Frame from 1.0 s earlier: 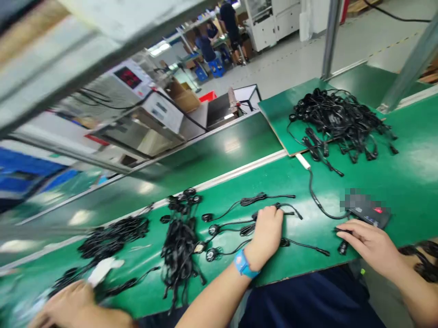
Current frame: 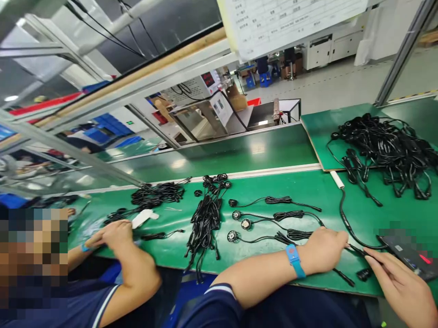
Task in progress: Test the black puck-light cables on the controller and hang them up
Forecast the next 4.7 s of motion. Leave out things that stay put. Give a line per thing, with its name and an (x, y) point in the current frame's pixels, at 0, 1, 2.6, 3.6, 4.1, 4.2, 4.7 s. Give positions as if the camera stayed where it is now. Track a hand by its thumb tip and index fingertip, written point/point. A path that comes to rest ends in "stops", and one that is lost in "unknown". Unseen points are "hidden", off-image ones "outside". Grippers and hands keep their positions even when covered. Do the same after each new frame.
small whitish disc: (246, 223) (246, 223) (247, 224) (245, 224) (246, 229) (245, 229) (239, 229)
left hand: (347, 248)/(343, 246) (347, 247)/(348, 250) (252, 233)/(247, 222) (248, 229)/(245, 222) (247, 234)/(243, 226) (246, 233)/(244, 227) (236, 229)/(238, 230)
right hand: (370, 265)/(366, 252) (371, 263)/(364, 254) (407, 285)/(422, 277) (406, 280)/(421, 269) (405, 281)/(420, 272) stops

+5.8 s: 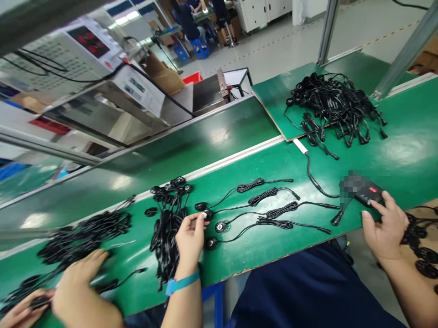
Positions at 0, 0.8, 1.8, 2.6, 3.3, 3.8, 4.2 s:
black puck-light cable: (263, 196) (263, 196) (263, 196) (263, 196) (280, 203) (273, 205) (284, 203)
black puck-light cable: (281, 210) (281, 210) (282, 212) (277, 214) (272, 215) stops
small whitish disc: (204, 215) (210, 215) (227, 213) stops
left hand: (204, 215)/(203, 216) (210, 214)/(201, 216) (333, 214)/(326, 211) (327, 201)/(329, 199) (336, 204)/(330, 206) (313, 202)/(310, 190) (203, 200)/(196, 202)
right hand: (363, 211)/(370, 202) (334, 206)/(330, 205) (340, 207)/(334, 209) (342, 205)/(335, 201) (342, 205)/(334, 201) (341, 207)/(337, 202) (302, 189)/(298, 183)

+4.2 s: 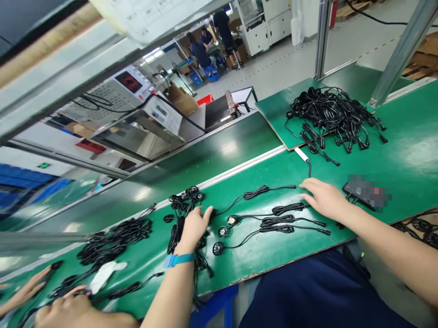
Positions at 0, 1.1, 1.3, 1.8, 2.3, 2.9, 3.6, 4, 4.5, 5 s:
small whitish disc: (231, 220) (231, 220) (230, 218) (226, 216) (227, 216) (224, 220) (221, 202) (220, 202) (221, 201) (234, 198)
left hand: (212, 206)/(206, 208) (235, 226)/(230, 216) (236, 223)/(232, 216) (233, 220)/(229, 213) (233, 220)/(230, 213) (232, 219)/(229, 219) (220, 202)/(220, 204) (220, 200)/(219, 202) (222, 199)/(219, 201) (289, 208)/(288, 199)
right hand: (303, 194)/(299, 188) (368, 219)/(375, 206) (367, 219)/(375, 204) (365, 216)/(375, 202) (365, 215)/(374, 204) (366, 215)/(374, 204) (365, 216)/(373, 205) (365, 216)/(373, 205) (368, 214)/(380, 203) (336, 213)/(333, 208)

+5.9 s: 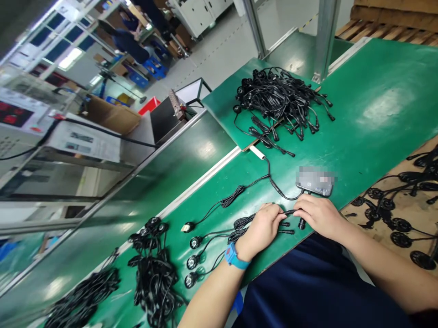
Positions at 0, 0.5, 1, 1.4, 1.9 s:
black puck-light cable: (233, 196) (233, 196) (232, 198) (244, 202) (246, 202)
black puck-light cable: (244, 221) (240, 230) (254, 276) stops
left hand: (285, 215)/(283, 221) (281, 218)/(279, 225) (269, 184)/(272, 180) (287, 205)/(289, 205) (290, 205)/(290, 206)
right hand: (295, 212)/(295, 212) (296, 211)/(298, 212) (295, 205)/(291, 203) stops

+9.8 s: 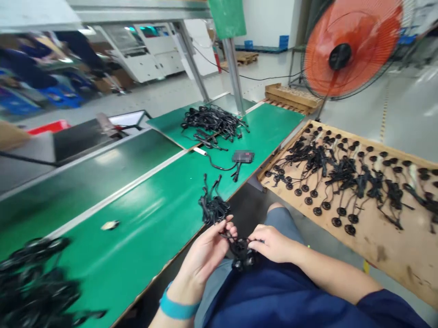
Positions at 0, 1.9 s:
right hand: (250, 245)/(246, 248) (336, 213)/(337, 210)

